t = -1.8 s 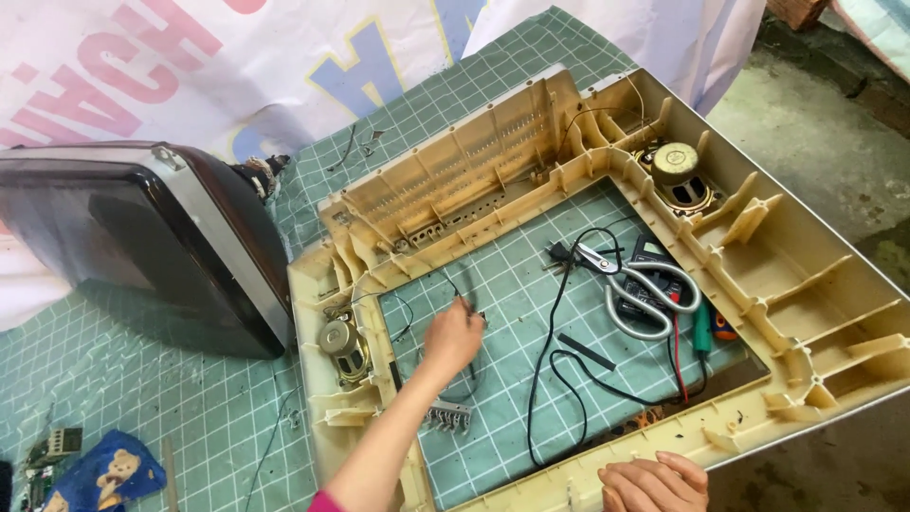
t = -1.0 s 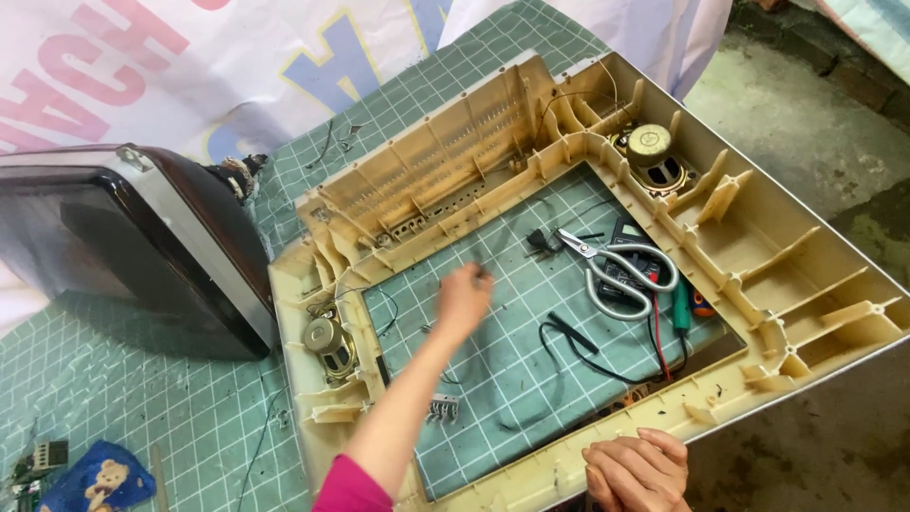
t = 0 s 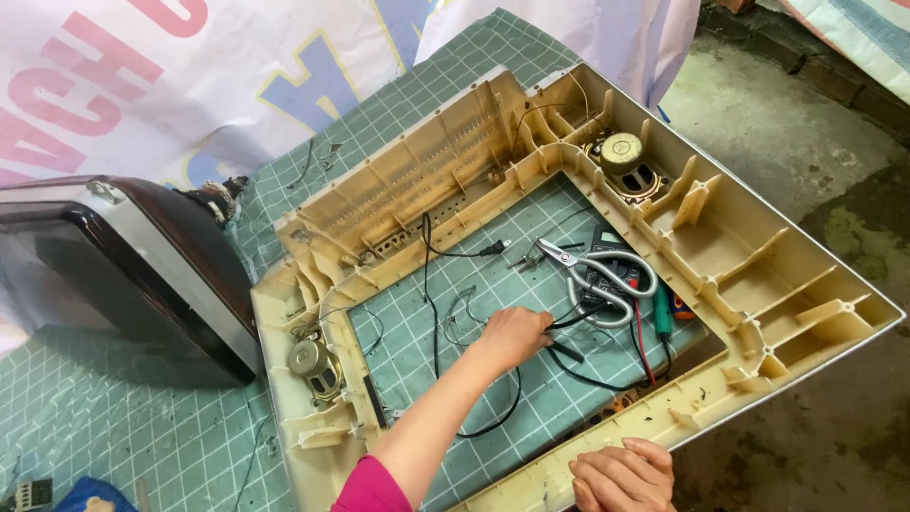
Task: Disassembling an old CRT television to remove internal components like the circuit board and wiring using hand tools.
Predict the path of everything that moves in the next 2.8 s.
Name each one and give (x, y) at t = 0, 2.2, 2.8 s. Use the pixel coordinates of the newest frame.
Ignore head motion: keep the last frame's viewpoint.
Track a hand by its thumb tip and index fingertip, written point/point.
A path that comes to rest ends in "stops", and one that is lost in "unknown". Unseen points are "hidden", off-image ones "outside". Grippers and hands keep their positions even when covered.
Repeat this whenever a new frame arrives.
bunch of black cable ties: (547, 326) outside hidden
left hand: (547, 343)/(537, 334) (276, 403)/(266, 372) (602, 314)/(610, 287)
right hand: (581, 472)/(569, 472) (604, 450)/(588, 456) (573, 475)/(561, 471)

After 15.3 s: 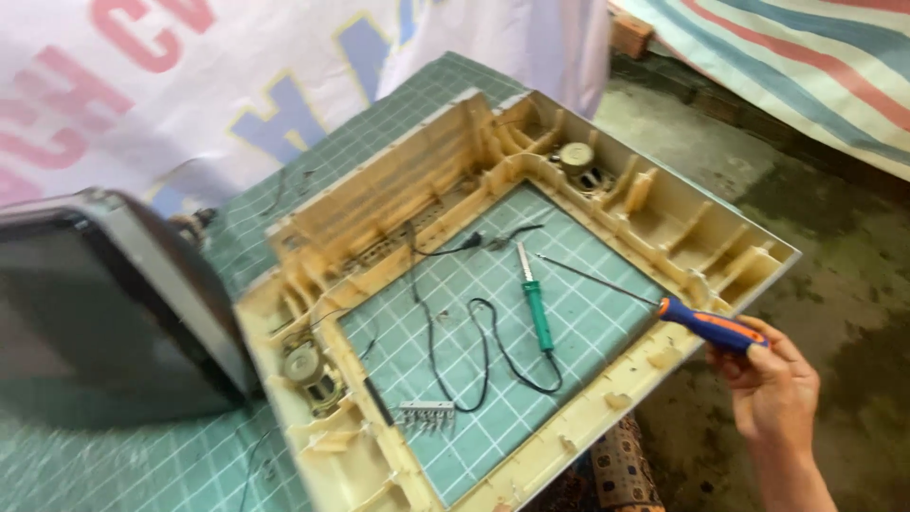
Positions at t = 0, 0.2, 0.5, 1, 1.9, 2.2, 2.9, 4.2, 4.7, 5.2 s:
blue and orange screwdriver: (675, 311) (599, 318) (471, 392) (422, 428) (386, 468) (409, 453) outside outside outside outside
green soldering iron with black cord: (536, 306) (536, 306) (536, 306) (536, 306) (515, 307) (442, 393) (376, 402) hidden (451, 369) (412, 449)
right hand: (747, 350)/(743, 324) (672, 360)/(672, 326) (543, 426)/(542, 402) (521, 448)/(498, 405) (514, 317)/(509, 280) (453, 411)/(443, 370) (412, 433)/(391, 393) unknown

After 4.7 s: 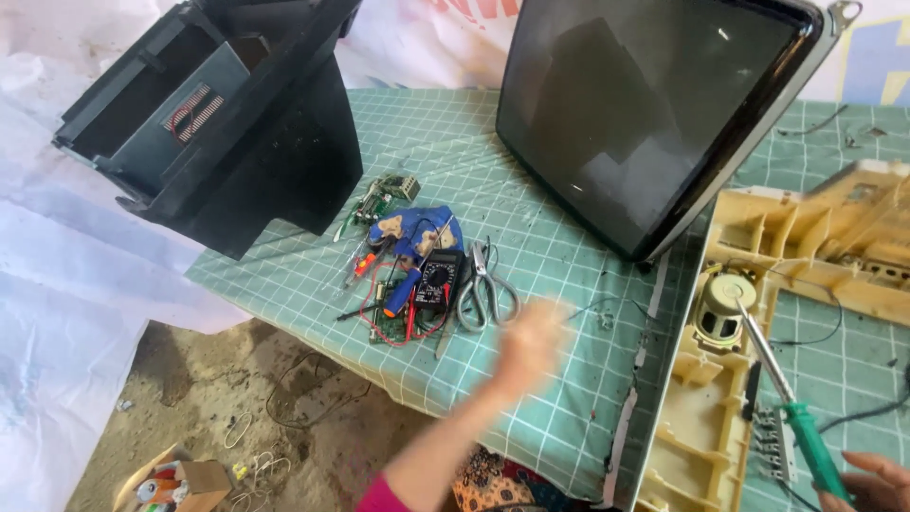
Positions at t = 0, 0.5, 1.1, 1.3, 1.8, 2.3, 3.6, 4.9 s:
green soldering iron with black cord: (809, 441) (821, 482) (629, 365) (574, 345) (678, 399) outside outside (379, 158)
left hand: (562, 332)/(568, 318) (813, 463)/(821, 436) (590, 335)/(606, 304) (534, 321)/(553, 287) (683, 353)/(677, 319) outside outside (397, 92)/(397, 91)
right hand: (818, 498)/(838, 452) outside/(852, 507) (855, 498)/(802, 427) (815, 453)/(804, 445) outside outside outside outside

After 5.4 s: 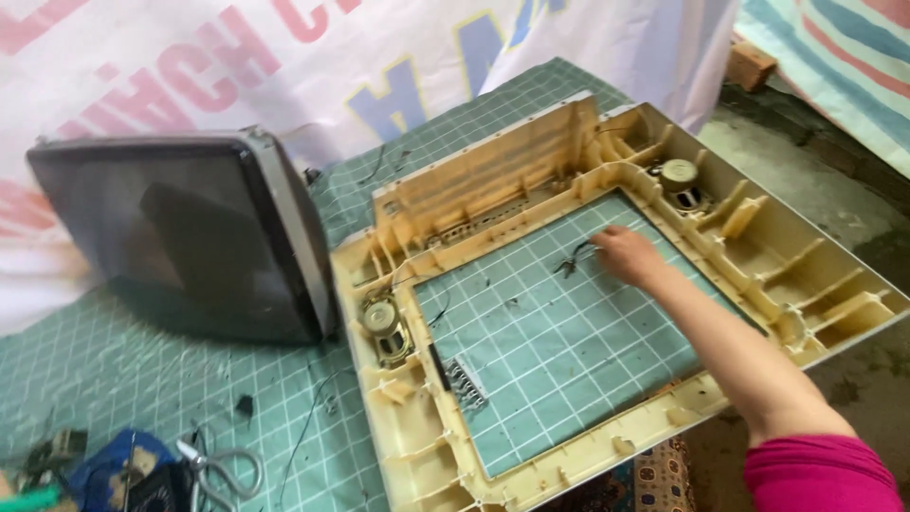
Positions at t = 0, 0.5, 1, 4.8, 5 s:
green soldering iron with black cord: outside outside outside (189, 462) (189, 462)
small metal clip with black strap: (577, 255) (565, 258) (537, 276) outside outside
right hand: (599, 251)/(589, 244) (568, 263)/(568, 259) (531, 272)/(532, 281) (602, 385)/(593, 382) (580, 400)/(574, 389)

